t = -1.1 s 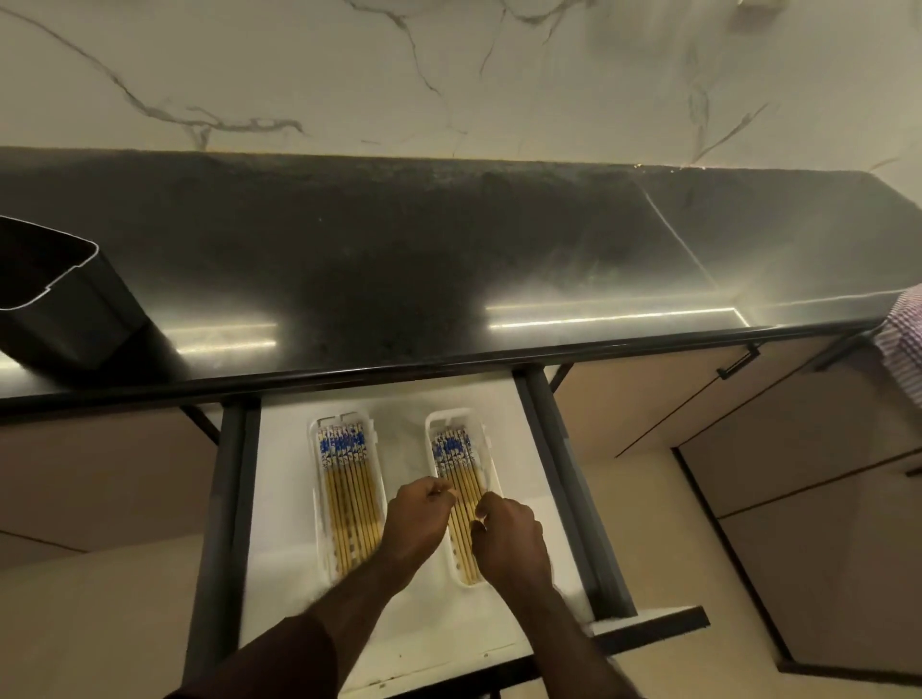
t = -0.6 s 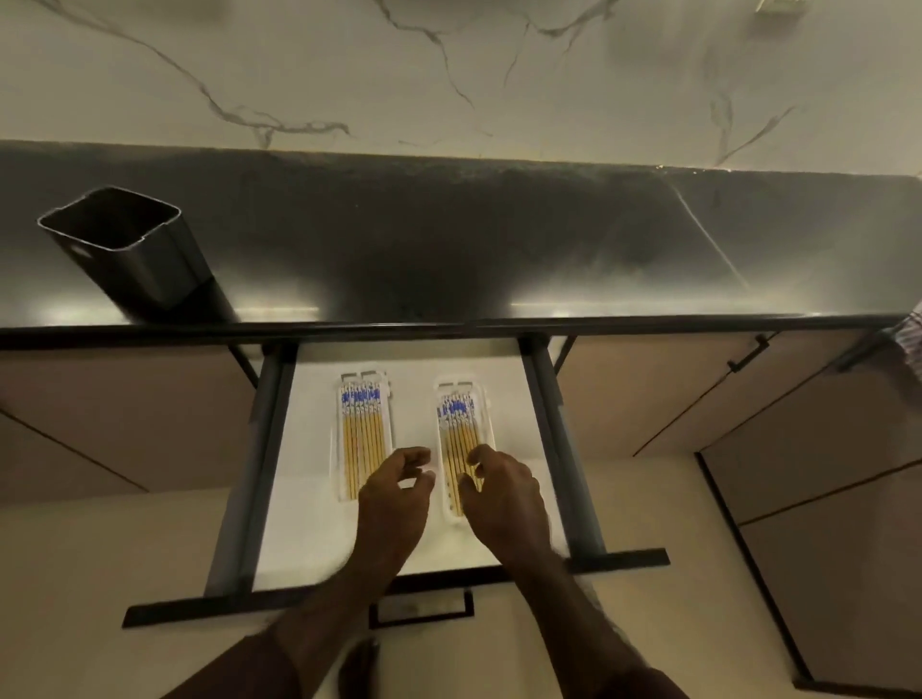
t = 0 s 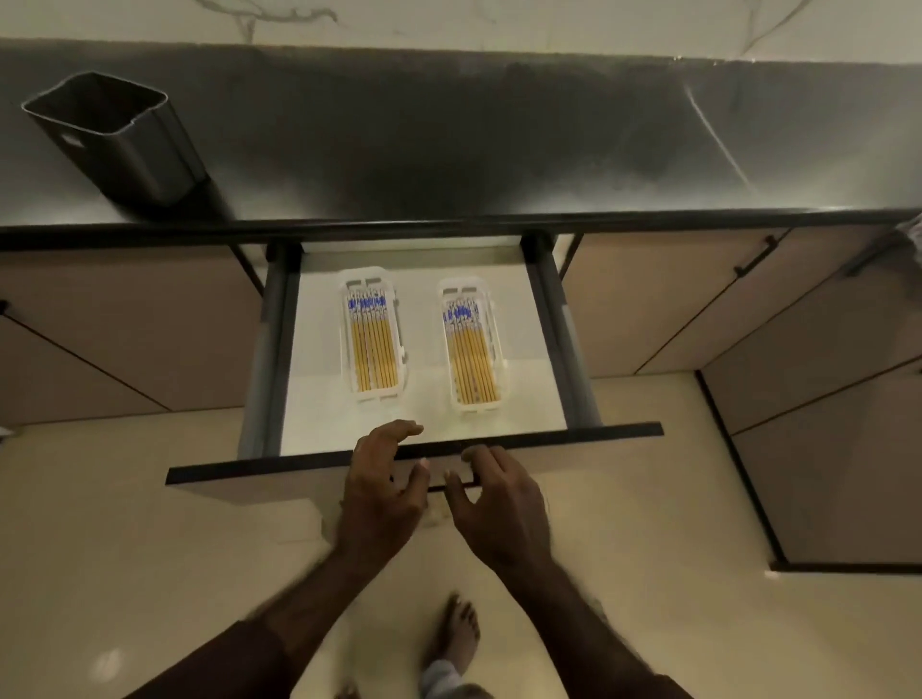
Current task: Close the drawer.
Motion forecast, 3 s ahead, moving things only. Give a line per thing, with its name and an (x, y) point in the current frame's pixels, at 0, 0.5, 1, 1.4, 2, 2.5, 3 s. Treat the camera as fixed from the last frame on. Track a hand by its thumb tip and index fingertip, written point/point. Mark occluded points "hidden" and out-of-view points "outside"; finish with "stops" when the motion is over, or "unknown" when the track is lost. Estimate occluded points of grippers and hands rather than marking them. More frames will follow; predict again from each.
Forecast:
wide kitchen drawer with black handle: (418, 375) (418, 375) (418, 375) (416, 363) (414, 313) (419, 296) (416, 282)
left hand: (424, 465)/(419, 429) (385, 528)/(385, 491) (388, 506)/(388, 480) (396, 493)/(393, 472) (383, 406)/(381, 381) (385, 346)/(379, 327) (377, 286)/(367, 258)
right hand: (446, 477)/(459, 461) (409, 522)/(416, 503) (432, 519)/(440, 488) (436, 507)/(436, 479) (425, 433)/(426, 415) (424, 360)/(426, 356) (425, 291)/(426, 297)

